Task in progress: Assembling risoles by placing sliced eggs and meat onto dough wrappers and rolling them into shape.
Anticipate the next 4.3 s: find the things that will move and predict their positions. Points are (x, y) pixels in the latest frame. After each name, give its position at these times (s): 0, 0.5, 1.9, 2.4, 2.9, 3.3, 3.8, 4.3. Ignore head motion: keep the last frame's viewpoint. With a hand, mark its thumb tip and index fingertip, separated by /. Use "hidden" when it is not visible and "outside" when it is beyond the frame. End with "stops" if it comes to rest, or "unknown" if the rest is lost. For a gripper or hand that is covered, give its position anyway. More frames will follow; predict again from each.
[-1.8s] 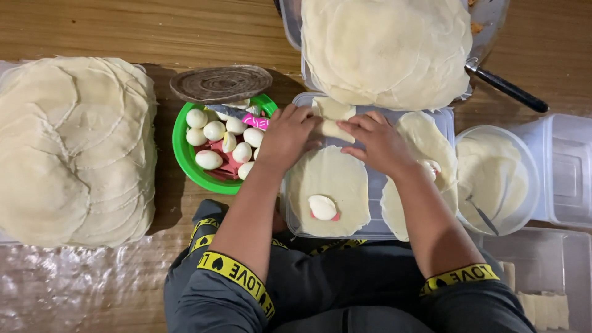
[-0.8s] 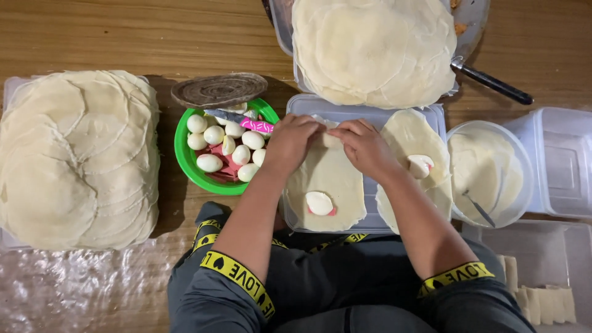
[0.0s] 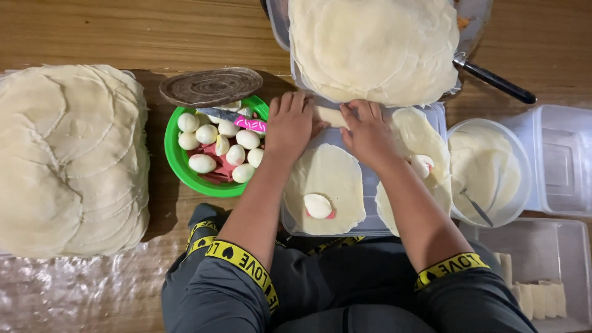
filled dough wrapper (risole): (330, 117) (368, 169) (530, 255) (527, 275) (522, 311) stops
filled dough wrapper (risole): (324, 190) (324, 190) (324, 190) (324, 190) (318, 196) (315, 199) (314, 201) (319, 198)
left hand: (323, 128)/(312, 102) (347, 160)/(366, 133) (187, 145)/(200, 140) (271, 202)/(268, 199) (297, 228)/(290, 221) (301, 219)/(292, 216) (296, 228)/(290, 224) (302, 206)/(298, 200)
right hand: (345, 131)/(341, 107) (365, 156)/(368, 115) (516, 257)/(520, 253) (538, 242)/(540, 232) (327, 241)/(329, 240) (330, 228)/(331, 227) (317, 246)/(320, 242) (332, 213)/(332, 210)

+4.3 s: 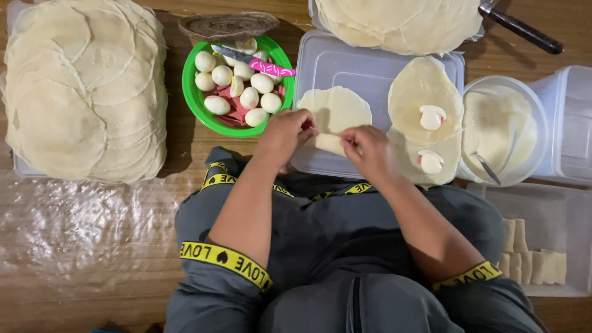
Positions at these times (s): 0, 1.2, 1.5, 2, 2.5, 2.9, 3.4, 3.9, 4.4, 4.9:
filled dough wrapper (risole): (333, 125) (335, 121) (340, 121) (338, 118) (336, 119) (337, 121) (339, 124) (342, 118) (348, 104) (349, 103)
left hand: (314, 136)/(310, 129) (313, 129)/(307, 129) (329, 151)/(326, 135) (324, 151)/(322, 124) (321, 140)/(325, 125) (340, 166)/(338, 145) (328, 162)/(335, 135) (327, 129)/(323, 117) (326, 102)/(324, 91) (331, 111)/(334, 94)
right hand: (344, 144)/(344, 139) (354, 157)/(353, 132) (363, 157)/(365, 152) (344, 146)/(342, 144) (336, 145)/(338, 134) (353, 121)/(363, 122) (355, 124)/(356, 119) (346, 136)/(353, 125) (363, 113)/(361, 106) (351, 117)/(351, 95)

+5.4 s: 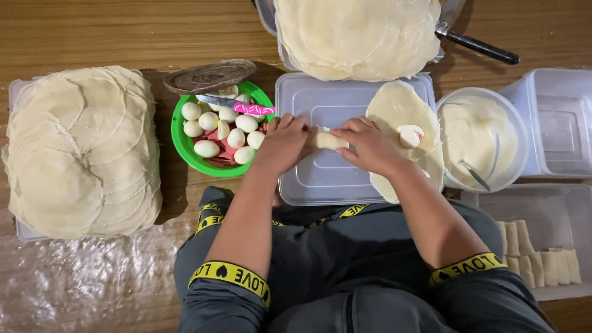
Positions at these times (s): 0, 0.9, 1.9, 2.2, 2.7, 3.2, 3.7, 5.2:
filled dough wrapper (risole): (328, 140) (345, 140) (454, 176) (569, 209) (540, 221) (544, 231) (551, 249) (551, 249)
filled dough wrapper (risole): (403, 122) (403, 122) (403, 122) (403, 122) (403, 122) (403, 122) (372, 129) (384, 127)
left hand: (311, 151)/(309, 136) (351, 151)/(348, 126) (362, 204)/(356, 170) (309, 206)/(320, 180) (289, 210)/(298, 186) (346, 178)/(340, 169) (359, 169)/(353, 164) (378, 161)/(375, 151)
right hand: (341, 152)/(335, 137) (354, 176)/(360, 113) (452, 175)/(444, 157) (551, 217)/(555, 210) (533, 228)/(541, 222) (564, 142)/(572, 131) (396, 168)/(398, 163) (411, 154)/(411, 150)

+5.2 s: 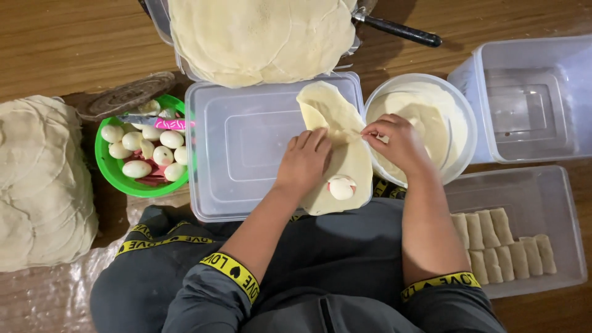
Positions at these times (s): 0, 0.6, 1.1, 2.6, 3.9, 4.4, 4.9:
filled dough wrapper (risole): (332, 117) (327, 121) (326, 121) (330, 116) (336, 109) (344, 113) (335, 155)
left hand: (331, 152)/(327, 142) (331, 157)/(330, 135) (315, 132)/(300, 127) (323, 142)/(321, 126) (320, 104)/(316, 97) (335, 132)/(339, 113) (293, 137)/(337, 132)
right hand: (367, 140)/(367, 135) (346, 150)/(343, 133) (343, 152)/(340, 131) (344, 133)/(344, 122) (351, 109)/(349, 100) (347, 112)/(355, 94) (333, 202)/(333, 142)

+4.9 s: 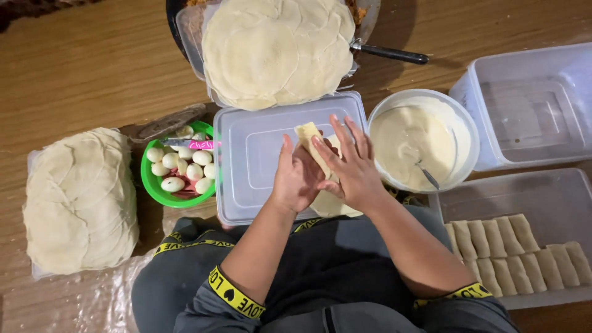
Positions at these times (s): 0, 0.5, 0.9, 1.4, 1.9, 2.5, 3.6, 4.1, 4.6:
filled dough wrapper (risole): (316, 150) (384, 157) (519, 195) (547, 199) (533, 197) (473, 153) (288, 190) stops
left hand: (283, 138)/(321, 133) (334, 165)/(373, 186) (278, 200)/(301, 205) (259, 198)/(272, 197) (276, 194)/(283, 189) (274, 189)/(275, 181) (274, 187)/(276, 186) (271, 184)/(253, 168) (285, 211)/(280, 211)
right hand: (316, 188)/(313, 138) (390, 155)/(390, 135) (520, 198)/(517, 186) (550, 206)/(550, 198) (549, 195)/(551, 190) (453, 176)/(466, 146) (292, 170)/(290, 174) (305, 171)/(302, 158) (304, 201)/(306, 197)

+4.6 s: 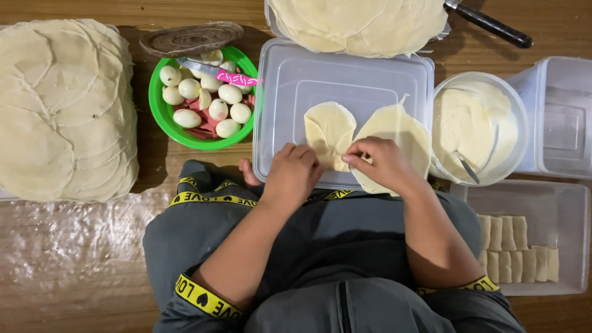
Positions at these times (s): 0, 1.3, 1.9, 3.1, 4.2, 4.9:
filled dough wrapper (risole): (330, 138) (326, 136) (329, 137) (332, 137) (340, 113) (349, 119)
left hand: (321, 166)/(315, 165) (304, 144)/(310, 139) (308, 154)/(317, 144) (322, 159)/(317, 146) (323, 113)/(320, 101) (339, 136)/(354, 114)
right hand: (348, 161)/(350, 157) (317, 153)/(322, 152) (331, 153)/(330, 145) (340, 162)/(342, 147) (356, 121)/(356, 110) (353, 116)/(358, 99)

